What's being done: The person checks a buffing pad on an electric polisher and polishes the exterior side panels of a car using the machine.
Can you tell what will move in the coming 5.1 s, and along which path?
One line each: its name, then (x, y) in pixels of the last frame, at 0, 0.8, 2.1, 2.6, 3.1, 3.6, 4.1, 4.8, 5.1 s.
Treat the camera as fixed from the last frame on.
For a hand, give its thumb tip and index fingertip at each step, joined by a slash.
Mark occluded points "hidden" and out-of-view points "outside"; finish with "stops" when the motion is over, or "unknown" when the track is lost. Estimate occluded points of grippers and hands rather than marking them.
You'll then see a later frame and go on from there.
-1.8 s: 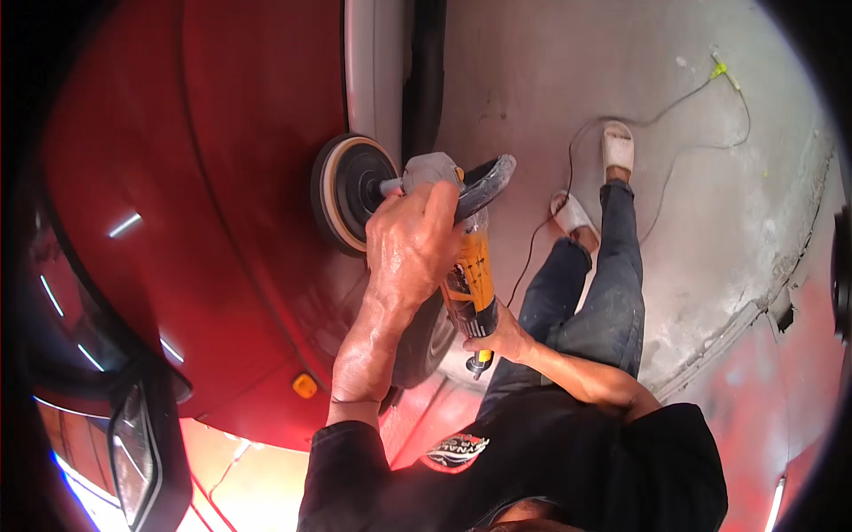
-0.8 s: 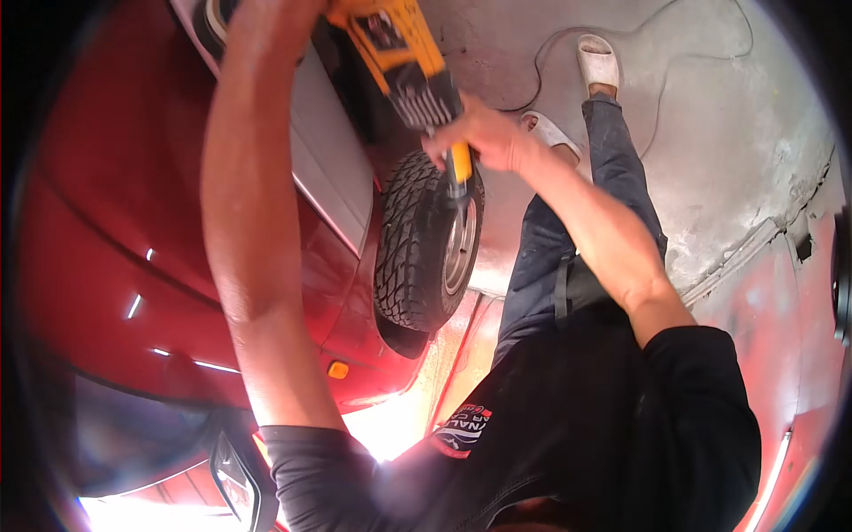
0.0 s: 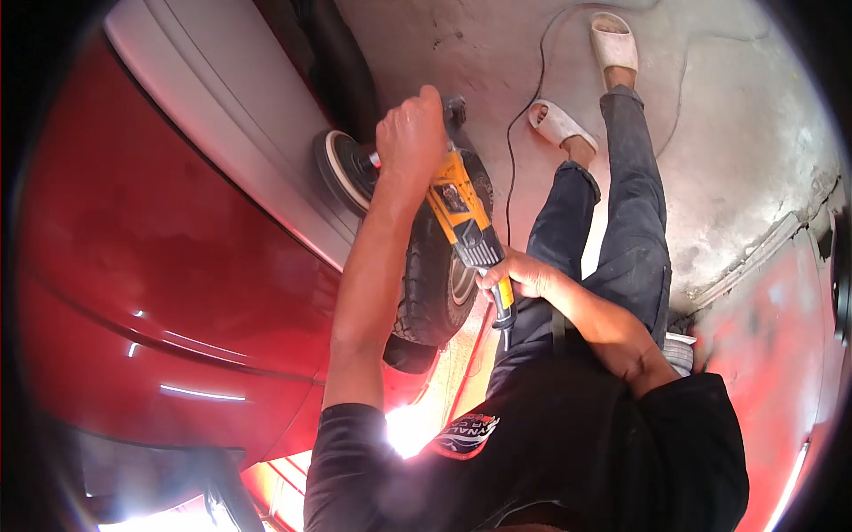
yellow electric polisher with buffing pad: (443, 184) (433, 145) (175, 34) hidden hidden hidden hidden hidden hidden
left hand: (429, 110)/(425, 107) (418, 76)/(411, 73) unknown
right hand: (484, 280)/(474, 265) (470, 249)/(464, 235) (357, 248)/(344, 175) (130, 225)/(152, 139) unknown

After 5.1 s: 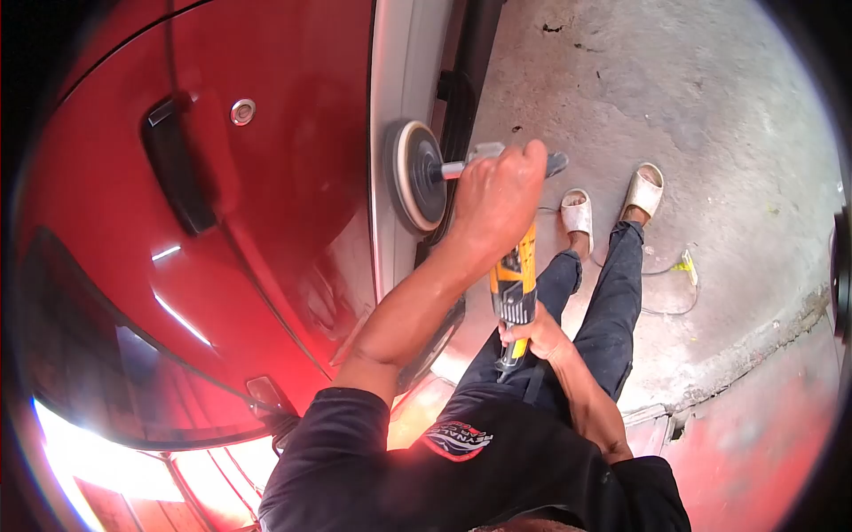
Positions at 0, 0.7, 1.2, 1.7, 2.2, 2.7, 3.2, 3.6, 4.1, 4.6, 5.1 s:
yellow electric polisher with buffing pad: (516, 246) (540, 118) (490, 195) (448, 64) (425, 47) (456, 188) (419, 202) (339, 208) (343, 205) (385, 298) (435, 190)
left hand: (522, 171)/(523, 166) (523, 30)/(516, 17) (481, 199)/(467, 185) (309, 108)/(248, 74) (212, 121)/(140, 82) (414, 281)/(387, 268) (343, 314)/(305, 337) (289, 399)/(240, 378) (282, 384)/(239, 381) (350, 399)/(314, 403) (378, 302)/(325, 313)
right hand: (505, 336)/(503, 307) (525, 259)/(531, 218) (511, 331)/(513, 287) (517, 287)/(525, 205) (519, 268)/(525, 180) (532, 308)/(537, 244) (532, 296)/(548, 223) (564, 312)/(579, 222) (581, 303)/(591, 200) (537, 338)/(532, 269) (551, 295)/(564, 224)

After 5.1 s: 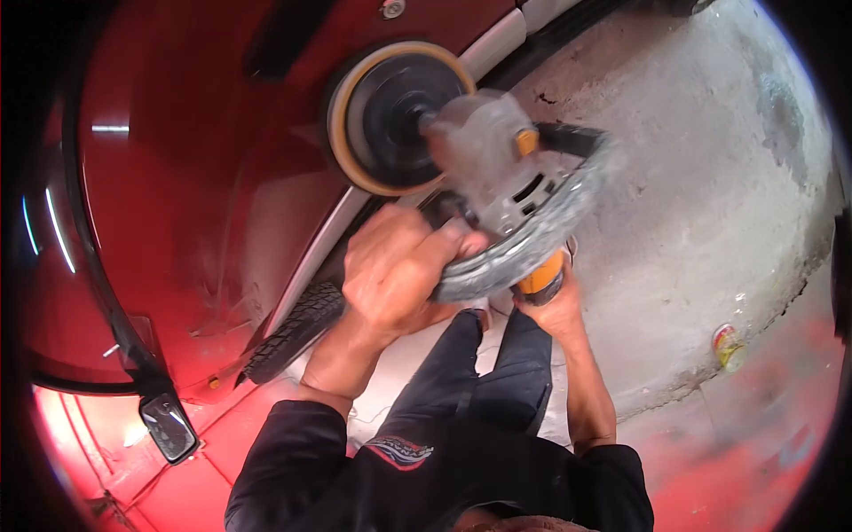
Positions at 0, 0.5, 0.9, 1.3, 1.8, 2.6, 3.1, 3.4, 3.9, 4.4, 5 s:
yellow electric polisher with buffing pad: (495, 180) (526, 145) (587, 90) (529, 163) (527, 181) (508, 257) (366, 356) (369, 359) (488, 183) (411, 256) (332, 379)
left hand: (479, 241)/(458, 228) (551, 194)/(552, 190) (614, 127)/(619, 132) (566, 175)/(589, 157) (595, 159)/(604, 159) (612, 146)/(611, 148) (394, 312)/(394, 313) (397, 309)/(398, 311) (597, 175)/(599, 177) (502, 250)/(502, 248) (338, 350)/(338, 350)
right hand: (512, 301)/(541, 248) (487, 294)/(508, 244) (508, 265)/(529, 216) (469, 301)/(482, 258) (450, 317)/(453, 286) (433, 316)/(435, 270) (352, 406)/(351, 386) (352, 412)/(350, 390) (419, 317)/(414, 286) (368, 371)/(367, 344) (333, 424)/(329, 406)

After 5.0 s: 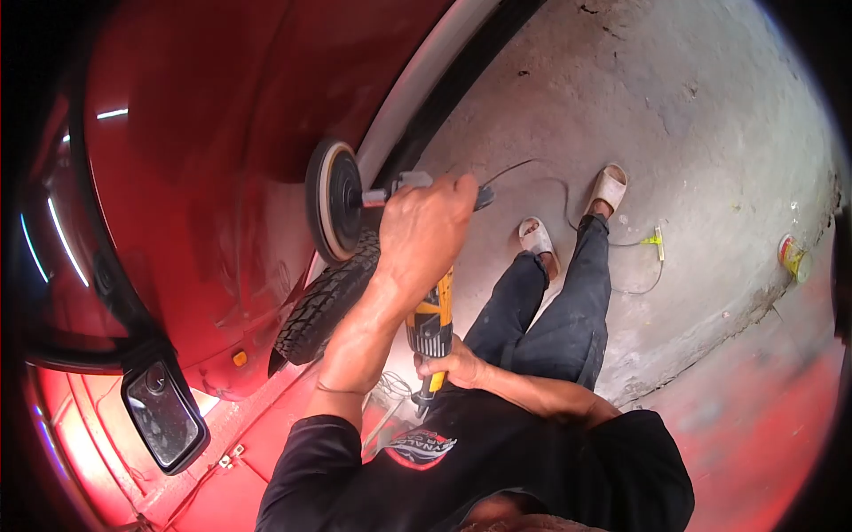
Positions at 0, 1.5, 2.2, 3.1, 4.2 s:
yellow electric polisher with buffing pad: (429, 279) (486, 102) outside (402, 228) (441, 231)
left hand: (450, 204)/(453, 199) (494, 128)/(466, 124) outside (392, 286)/(369, 291) (464, 206)/(460, 203)
right hand: (425, 371)/(415, 345) (541, 232)/(560, 175) (646, 120)/(671, 72) (452, 305)/(462, 254) (427, 316)/(431, 291)

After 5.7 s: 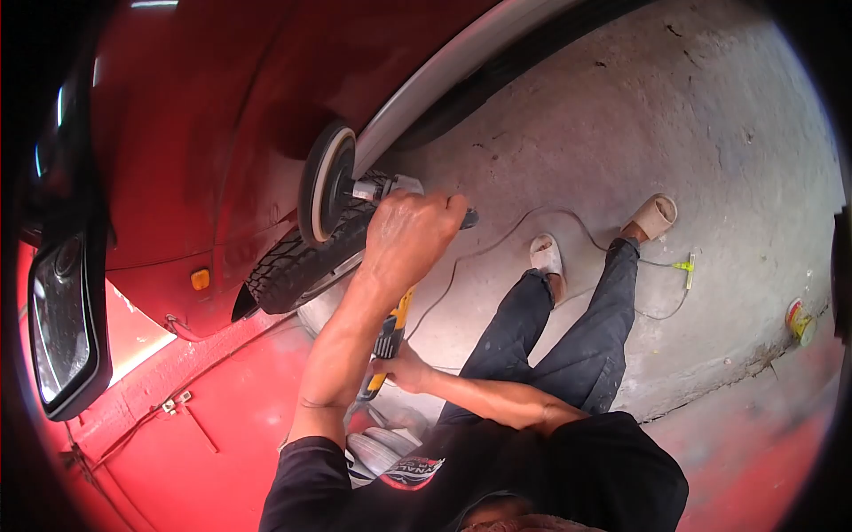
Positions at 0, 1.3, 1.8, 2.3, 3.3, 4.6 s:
right hand: (368, 370)/(367, 348) (742, 84)/(732, 72) unknown

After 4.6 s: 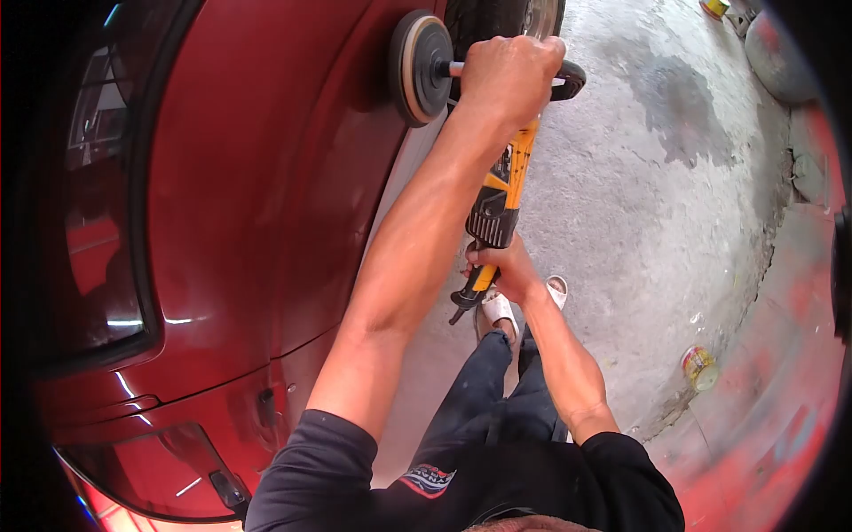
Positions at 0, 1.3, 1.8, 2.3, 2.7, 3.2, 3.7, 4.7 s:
yellow electric polisher with buffing pad: (516, 146) (540, 139) (532, 164) (536, 130) (550, 34) outside (524, 44) outside
left hand: (537, 72)/(536, 65) (540, 87)/(544, 81) (526, 111)/(527, 107) (537, 94)/(539, 77) outside outside (527, 15)/outside outside
right hand: (472, 262)/(475, 238) (551, 237)/(540, 217) (551, 249)/(540, 232) (556, 237)/(542, 212) (563, 174)/(551, 139) (584, 43)/(579, 30) (570, 193)/(570, 139) (650, 49)/(631, 14)

